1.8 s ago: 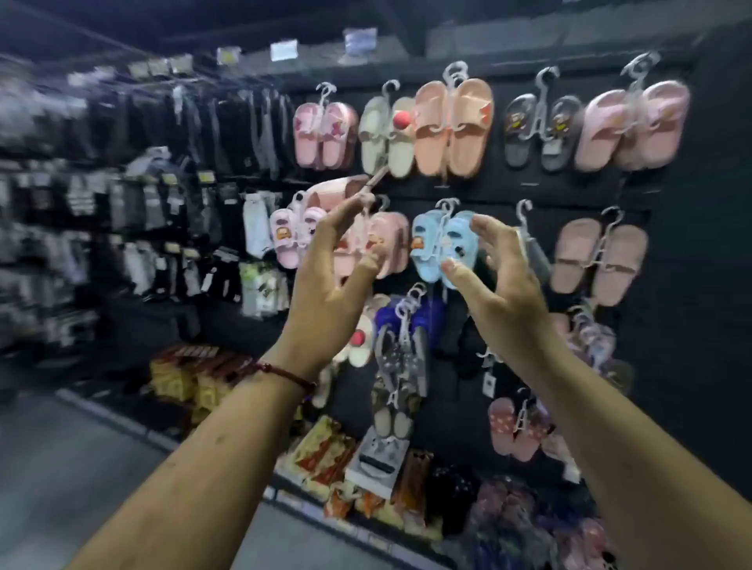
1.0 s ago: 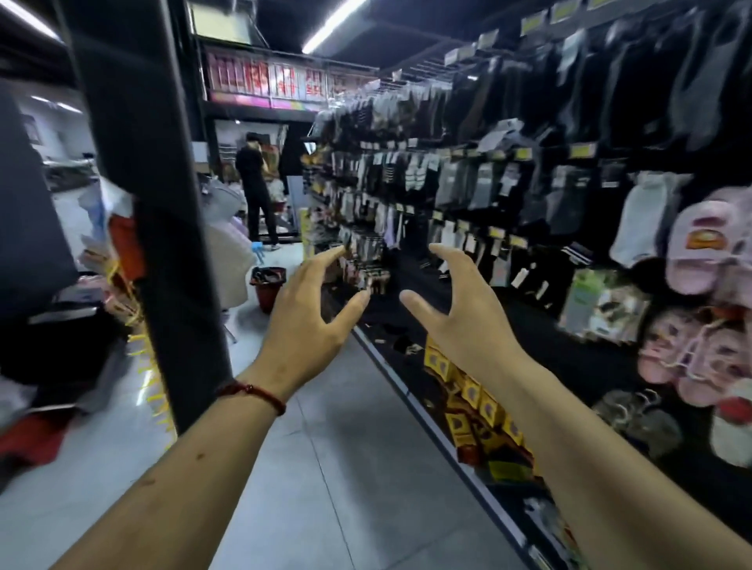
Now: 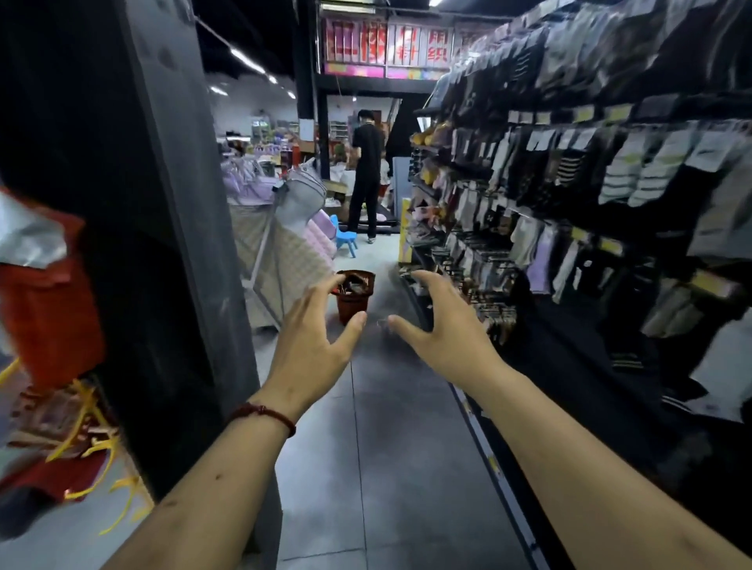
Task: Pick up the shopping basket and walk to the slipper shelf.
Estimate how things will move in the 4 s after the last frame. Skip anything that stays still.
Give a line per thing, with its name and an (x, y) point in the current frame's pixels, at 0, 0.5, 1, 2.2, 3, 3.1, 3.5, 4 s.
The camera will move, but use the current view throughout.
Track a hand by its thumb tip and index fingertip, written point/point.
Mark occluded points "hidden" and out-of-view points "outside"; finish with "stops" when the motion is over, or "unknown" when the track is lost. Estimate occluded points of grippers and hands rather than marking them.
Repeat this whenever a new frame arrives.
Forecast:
left hand: (364, 314)/(348, 274) (373, 228)/(364, 214) (392, 216)/(385, 206) (360, 211)/(352, 210) (345, 247)/(342, 252) (344, 256)/(345, 257) (352, 283)/(352, 292) (349, 289)/(350, 296)
right hand: (390, 317)/(413, 270) (385, 225)/(397, 207) (403, 208)/(409, 197) (367, 208)/(367, 204) (357, 238)/(355, 236) (356, 242)/(354, 241) (358, 264)/(356, 263) (357, 270)/(356, 270)

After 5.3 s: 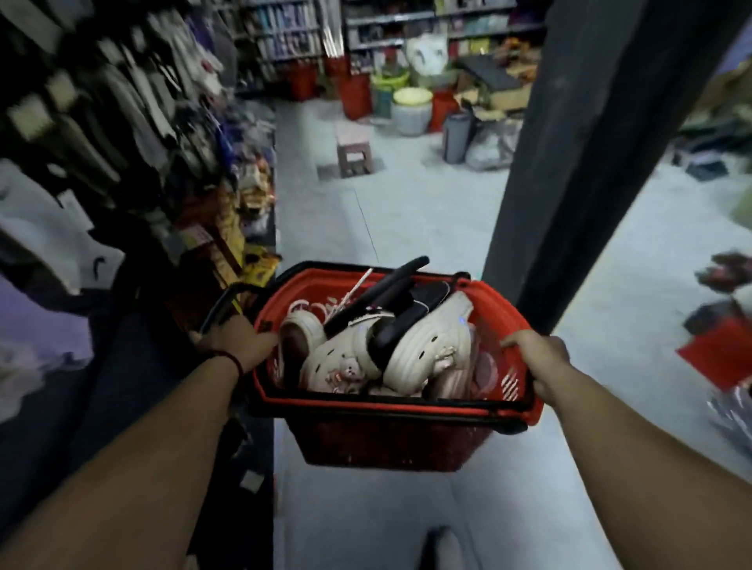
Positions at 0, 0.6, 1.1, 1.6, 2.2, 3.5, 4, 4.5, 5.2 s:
red shopping basket: (394, 364) (354, 192) (349, 123) (339, 90) (335, 72) (288, 99) (290, 146) (296, 149) (296, 151)
left hand: (280, 331)/(256, 345) (276, 180)/(262, 188) (290, 112)/(283, 117) (292, 86)/(283, 90) (298, 68)/(290, 72) (284, 92)/(285, 98) (291, 146)/(292, 159) (301, 151)/(298, 156) (305, 150)/(299, 154)
right hand: (499, 345)/(508, 346) (413, 147)/(420, 154) (399, 91)/(409, 101) (374, 66)/(379, 73) (360, 48)/(363, 51) (294, 75)/(295, 79) (293, 121)/(294, 124) (301, 134)/(298, 130) (303, 138)/(293, 132)

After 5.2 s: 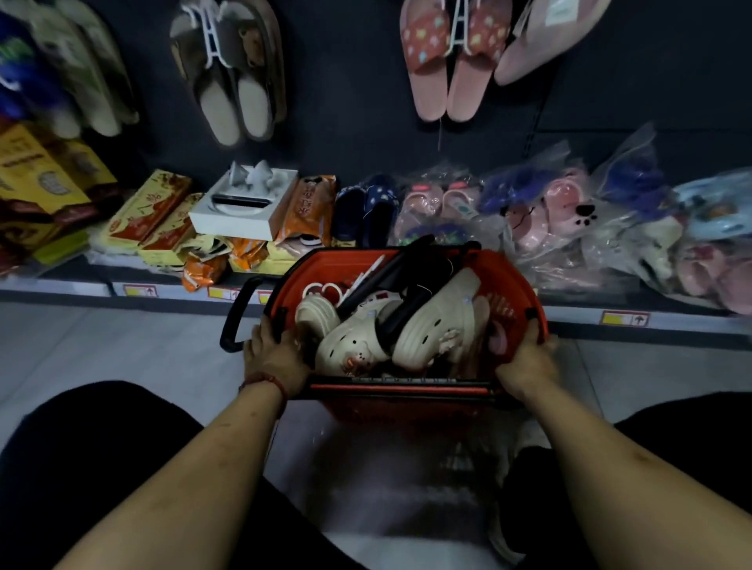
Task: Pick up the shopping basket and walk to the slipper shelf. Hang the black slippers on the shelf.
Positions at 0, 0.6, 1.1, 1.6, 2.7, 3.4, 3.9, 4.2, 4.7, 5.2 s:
red shopping basket: (402, 335) (194, 361) (47, 434) outside outside stops
black slipper: (385, 274) (385, 274) (385, 274) (385, 274) outside outside outside stops
black slipper: (414, 301) (414, 301) (414, 301) (414, 301) (19, 420) outside (12, 436) (14, 439) outside outside
bunch of white hangers: (327, 290) (327, 290) (327, 290) (327, 290) (327, 290) (327, 290) (327, 290) (327, 290) outside outside
left hand: (314, 347)/(289, 321) (89, 448)/(82, 436) outside outside outside outside outside outside outside outside
right hand: (496, 367)/(534, 319) (306, 336)/(308, 283) (180, 368)/(166, 310) (122, 402)/(115, 332) outside outside outside outside outside outside

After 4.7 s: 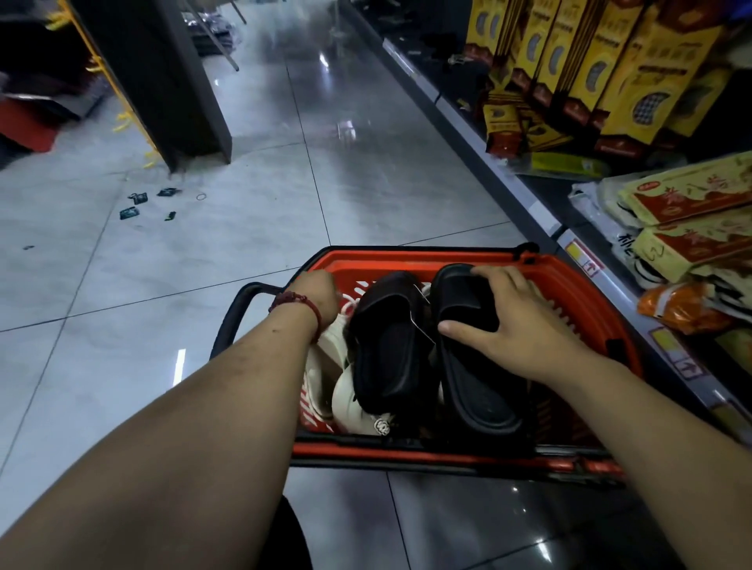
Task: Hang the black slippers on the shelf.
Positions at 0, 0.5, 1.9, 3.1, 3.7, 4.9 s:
black slipper: (476, 353) (475, 361) (488, 408) stops
white plastic slipper hanger: hidden (293, 279) (279, 305) (288, 284) (212, 237) (483, 211)
bunch of white hangers: (353, 297) (308, 338) (290, 399) (296, 345) (319, 341) (323, 421)
left hand: (338, 294)/(331, 296) (263, 244)/(265, 251) (278, 207)/(289, 218) (254, 286)/(222, 324) (173, 263)/(170, 308) (404, 323)/(384, 283)
right hand: (442, 324)/(472, 267) (432, 334)/(466, 273) (323, 320)/(331, 346) (327, 292)/(318, 303) (346, 295)/(329, 300) (495, 249)/(478, 266)

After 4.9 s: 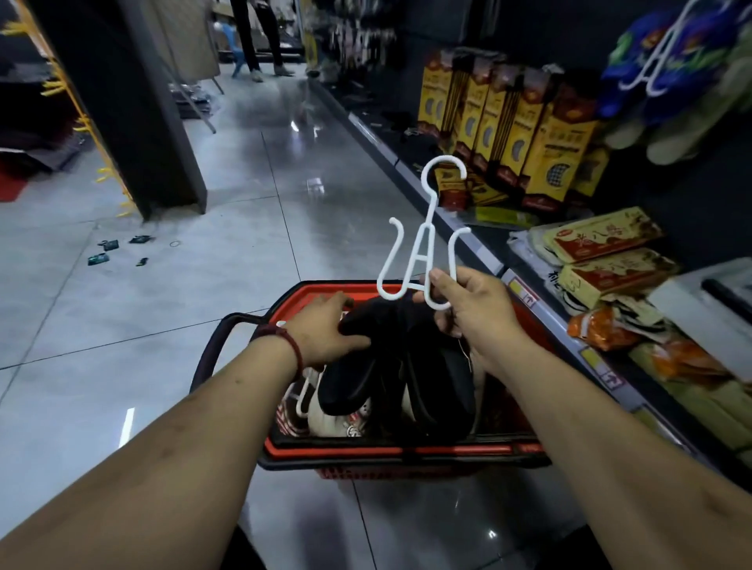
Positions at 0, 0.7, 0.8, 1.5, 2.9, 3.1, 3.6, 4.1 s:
black slipper: (358, 356) (358, 306) (366, 318) (376, 347) (354, 351) (378, 343) (369, 306) (381, 289)
black slipper: (438, 370) (438, 370) (438, 370) (438, 370) (466, 286) (484, 292) (455, 288) (459, 288)
white plastic slipper hanger: (424, 244) (398, 296) (409, 285) (399, 281) (393, 297) (412, 291) (394, 250) (404, 247)
left hand: (369, 338)/(352, 307) (331, 290)/(333, 237) (338, 299)/(344, 249) (386, 297)/(377, 294) (383, 300)/(355, 309) (401, 297)/(376, 305) (384, 257)/(364, 274) (397, 262)/(377, 265)
right hand: (434, 272)/(424, 285) (418, 315)/(413, 332) (426, 304)/(419, 322) (429, 289)/(412, 302) (492, 280)/(486, 291) (508, 279)/(500, 292) (483, 290)/(485, 286) (464, 304)/(483, 257)

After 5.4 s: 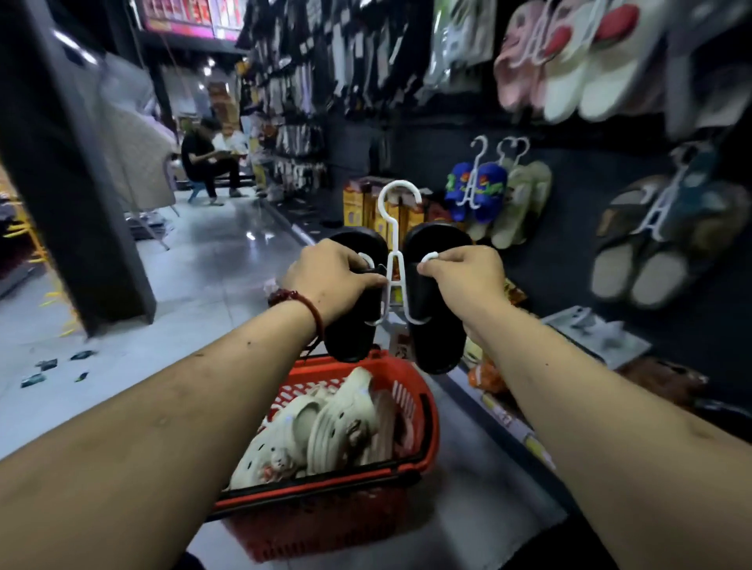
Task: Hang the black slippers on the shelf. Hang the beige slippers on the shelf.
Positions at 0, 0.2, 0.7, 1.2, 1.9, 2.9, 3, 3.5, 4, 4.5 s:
black slipper: (354, 294) (423, 285) outside outside outside outside outside outside outside hidden
black slipper: (437, 300) (534, 293) outside outside outside outside outside outside outside hidden
white plastic slipper hanger: (396, 261) (484, 249) outside outside outside outside outside outside outside hidden
left hand: (390, 275)/(373, 281) (475, 260)/(455, 262) outside outside outside outside outside outside (569, 173)/(560, 132) (311, 343)/(300, 299)
right hand: (418, 265)/(437, 284) (509, 253)/(538, 279) outside outside outside outside outside outside (626, 150)/(637, 103) (326, 327)/(330, 281)

